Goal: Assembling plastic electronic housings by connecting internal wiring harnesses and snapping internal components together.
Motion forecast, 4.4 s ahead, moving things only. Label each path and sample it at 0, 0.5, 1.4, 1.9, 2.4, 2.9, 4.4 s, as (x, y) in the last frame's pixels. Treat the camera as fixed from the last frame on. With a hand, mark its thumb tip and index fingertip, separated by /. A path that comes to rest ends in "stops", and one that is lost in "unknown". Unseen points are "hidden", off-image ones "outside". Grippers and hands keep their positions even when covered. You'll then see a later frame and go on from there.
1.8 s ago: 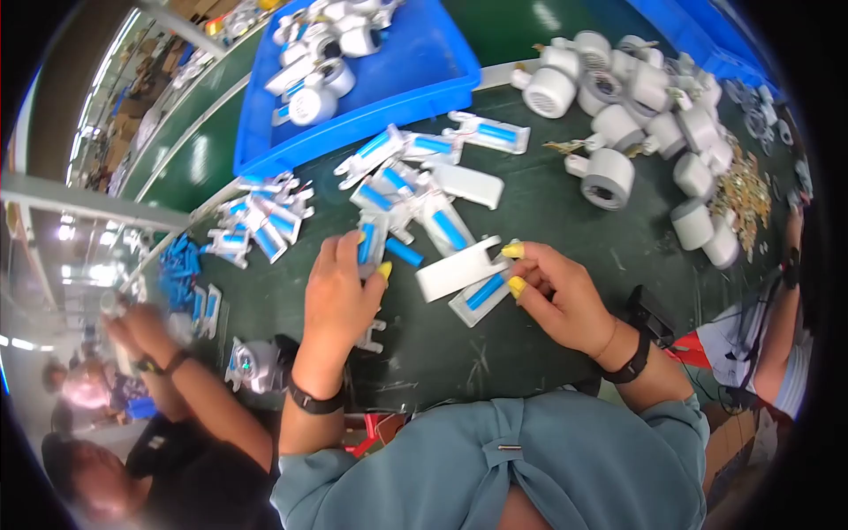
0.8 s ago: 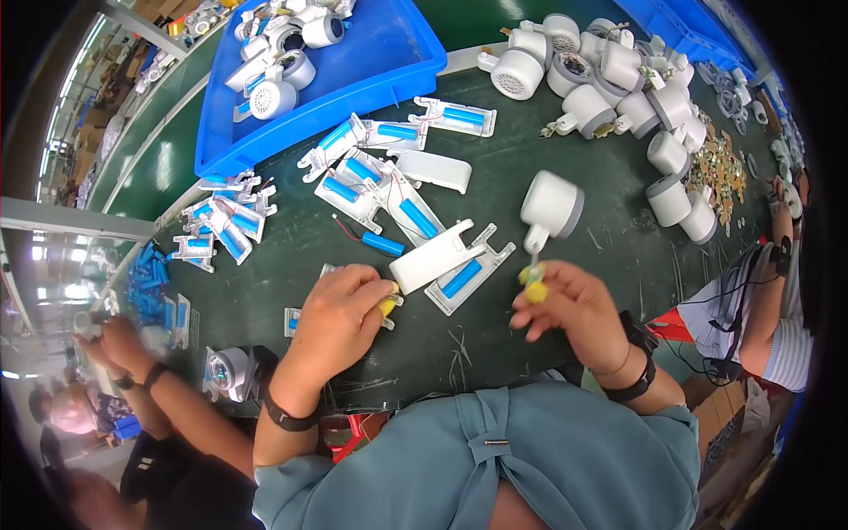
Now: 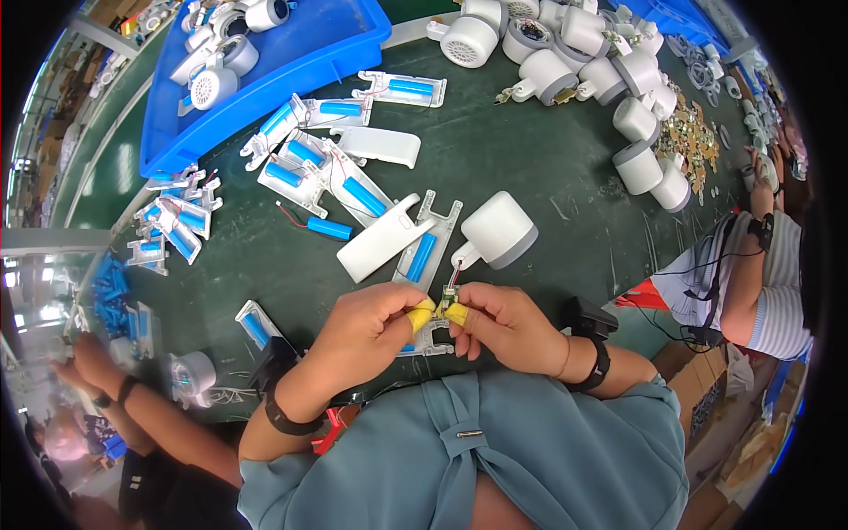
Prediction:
white fan head with grey rim: (498, 231) (496, 233) (510, 224) (507, 224) (484, 235) (468, 231) (321, 287)
white housing with blue battery: (419, 342) (427, 337) hidden hidden hidden hidden (319, 391)
left hand: (409, 315)/(421, 306) (417, 315)/(428, 292) (431, 305)/(432, 287) (425, 305)/(430, 282) (425, 310)/(427, 286) (413, 305)/(420, 280) (271, 388)/(289, 361)
right hand: (460, 313)/(453, 322) (460, 321)/(458, 328) (467, 301)/(468, 303) (462, 297)/(462, 300) (430, 323)/(440, 302) (422, 319)/(434, 305) (403, 353)/(390, 252)

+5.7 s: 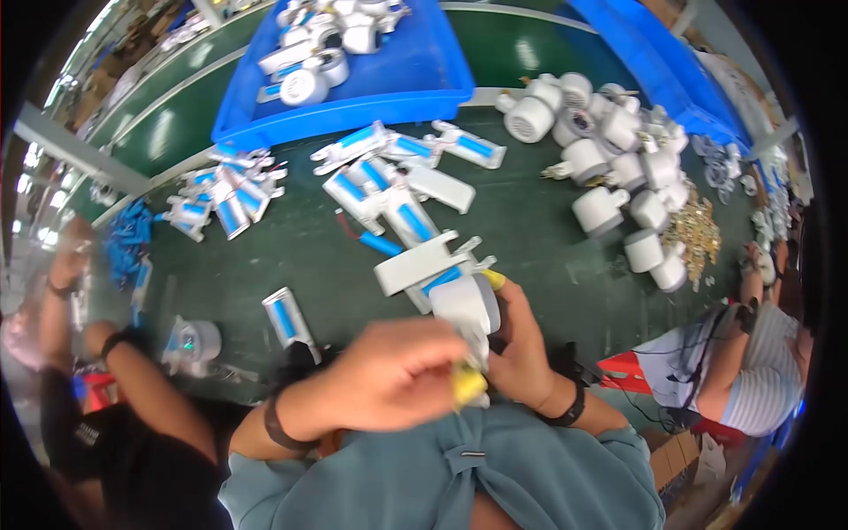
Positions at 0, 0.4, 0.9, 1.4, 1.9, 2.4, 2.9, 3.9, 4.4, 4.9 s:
white fan head with grey rim: (465, 305) (279, 260) (506, 323) (492, 316) (498, 235) stops
white fan head with grey rim: (584, 159) (584, 159) (584, 159) (584, 159) (584, 159) (558, 179) (515, 297) (498, 292) stops
white housing with blue battery: (474, 387) (323, 334) hidden hidden hidden (183, 313) stops
white housing with blue battery: (286, 319) (286, 319) (286, 319) (286, 319) (286, 319) (286, 319) (284, 307) (364, 324) (370, 331) (376, 306)
left hand: (453, 393)/(456, 366) (316, 348)/(311, 331) (463, 406)/(474, 388) (456, 408)/(471, 386) (141, 291)/(142, 285) (243, 336)/(251, 317) (324, 352)/(334, 338) (414, 345)/(420, 328) (415, 348)/(422, 330) (415, 340)/(428, 312)
right hand: (455, 349)/(484, 276) (462, 315)/(430, 299) (543, 282)/(480, 282) (527, 285)/(471, 290) (562, 215)/(568, 185) (588, 209)/(576, 195) (474, 345)/(459, 348) (443, 344)/(435, 344) (440, 344)/(442, 343) (487, 340)/(529, 286)

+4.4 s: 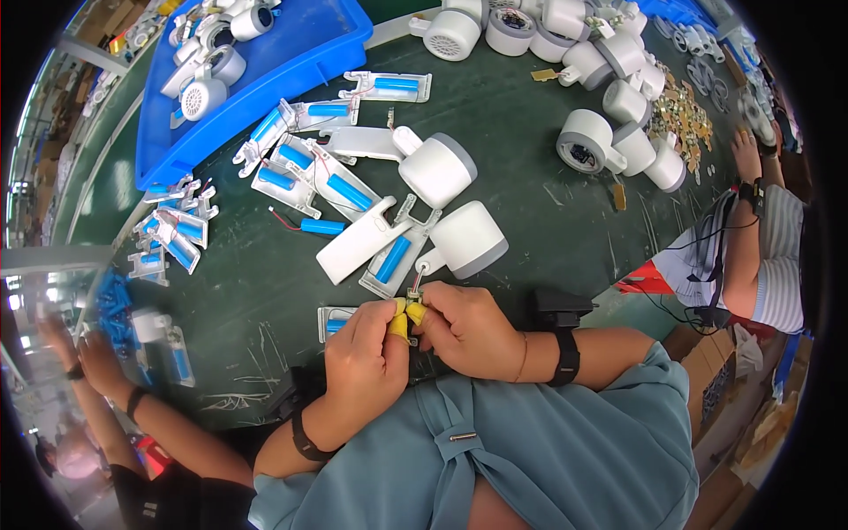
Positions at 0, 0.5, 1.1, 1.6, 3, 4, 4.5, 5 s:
white fan head with grey rim: (437, 170) (437, 170) (437, 170) (437, 170) (500, 235) (558, 250) (434, 174) (425, 191)
white fan head with grey rim: (468, 240) (465, 237) (443, 231) (465, 266) (174, 378) stops
white housing with blue battery: (338, 325) (334, 298) (338, 294) (358, 305) (145, 355) (145, 355) hidden hidden
white housing with blue battery: (358, 242) (358, 242) (358, 242) (358, 242) (351, 248) (274, 299) (390, 332) (393, 328)
left hand: (395, 326)/(395, 305) (392, 317)/(394, 284) (384, 312)/(389, 283) (405, 347)/(410, 316) (337, 293)/(328, 251) (260, 273)/(263, 259) (372, 333)/(382, 312) (386, 300)/(394, 264)
right hand: (421, 313)/(423, 311) (471, 296)/(498, 226) (458, 278)/(484, 206) (470, 297)/(477, 223) (475, 236)/(477, 206) (497, 292)/(480, 274) (509, 222)/(501, 220) (423, 298)/(418, 309)

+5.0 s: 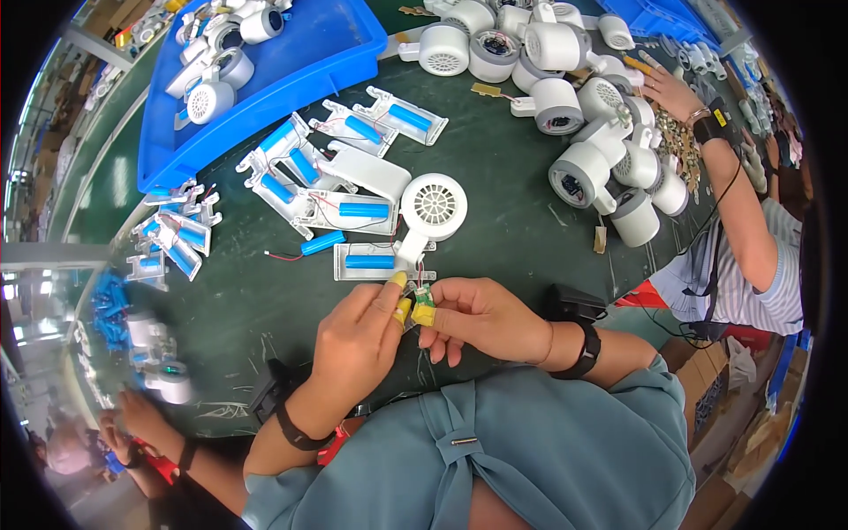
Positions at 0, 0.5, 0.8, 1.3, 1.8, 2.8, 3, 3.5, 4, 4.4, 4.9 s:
white fan head with grey rim: (433, 208) (433, 209) (435, 208) (435, 218) (435, 216) (426, 214) (427, 216) (425, 218) (422, 229) stops
white housing with blue battery: (395, 345) (397, 341) (399, 338) (400, 337) (403, 335) (409, 332) (411, 335) (411, 337) (407, 265) stops
left hand: (391, 315)/(400, 281) (396, 326)/(404, 298) (392, 321)/(394, 303) (393, 327)/(398, 311) (401, 334)/(406, 311) (398, 322)/(398, 292) (396, 321)/(399, 292) (399, 326)/(399, 295) (391, 334)/(405, 309) stops
right hand: (429, 315)/(423, 325) (426, 317)/(417, 319) (428, 315)/(421, 324) (431, 321)/(427, 328) (429, 318)/(432, 321) (435, 256)/(445, 185) (436, 255)/(445, 187) (436, 258)/(446, 190) (429, 266)/(452, 186) stops

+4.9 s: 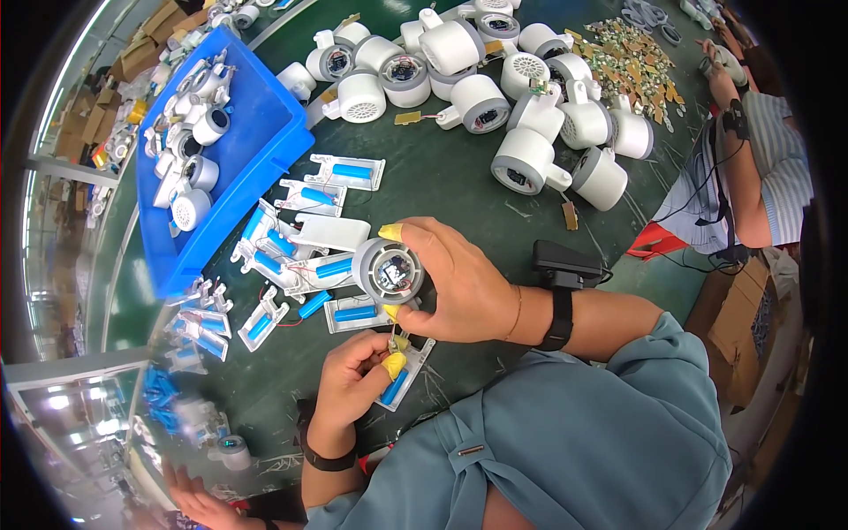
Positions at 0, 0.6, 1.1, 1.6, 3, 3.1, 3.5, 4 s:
white fan head with grey rim: (388, 272) (385, 280) (386, 194) (268, 18) hidden hidden hidden hidden
white fan head with grey rim: (295, 82) (295, 82) (295, 82) (295, 82) (295, 82) (304, 85) (339, 96) (311, 99)
white fan head with grey rim: (331, 61) (331, 61) (331, 61) (331, 61) (371, 39) (398, 41) (421, 59) (421, 59)
left hand: (396, 364)/(399, 341) (372, 376)/(353, 321) (304, 171)/(334, 142) (213, 6)/outside (368, 50)/(357, 36) (384, 47)/(376, 40) (361, 67)/(355, 53) (307, 105)/(300, 77)
right hand: (404, 302)/(396, 230) (398, 300)/(393, 250) (410, 196)/(388, 208) (391, 268)/(373, 263) (382, 311)/(375, 304) (381, 310)/(375, 303) (382, 310)/(374, 301) (387, 270)/(369, 250)

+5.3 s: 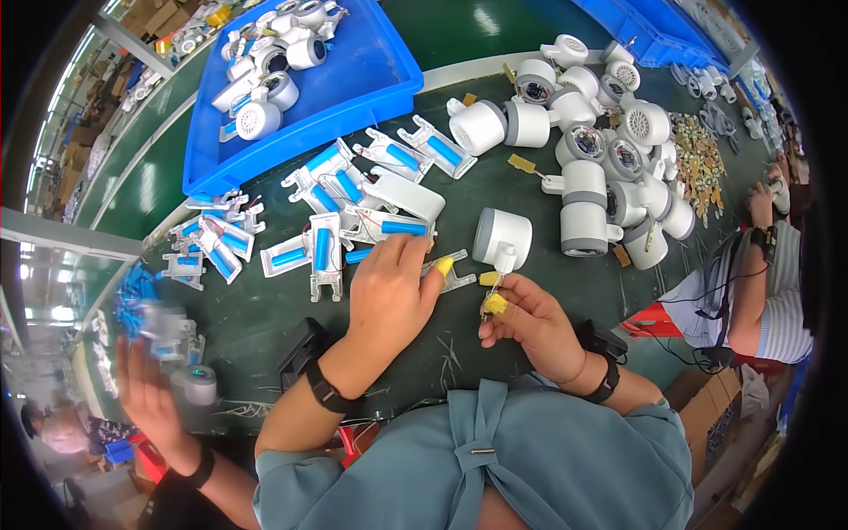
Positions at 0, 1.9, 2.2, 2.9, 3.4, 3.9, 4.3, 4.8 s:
white fan head with grey rim: (502, 238) (496, 254) (495, 257) (495, 256) (485, 258) (500, 295) (499, 298) (240, 369)
white housing with blue battery: (437, 273) (448, 337) (444, 344) (450, 339) (410, 334) (375, 328) (375, 327) (209, 397)
left hand: (430, 272)/(424, 247) (433, 332)/(442, 315) (432, 332)/(441, 316) (433, 338)/(442, 311) (435, 336)/(434, 308) (440, 352)/(447, 324) (440, 351)/(446, 323) (193, 386)/(191, 369)
right hand: (500, 304)/(483, 293) (467, 332)/(466, 321) (467, 335)/(464, 329) (464, 332)/(463, 320) (499, 287)/(502, 227) (525, 324)/(508, 259) (522, 327)/(507, 262) (460, 364)/(434, 323)

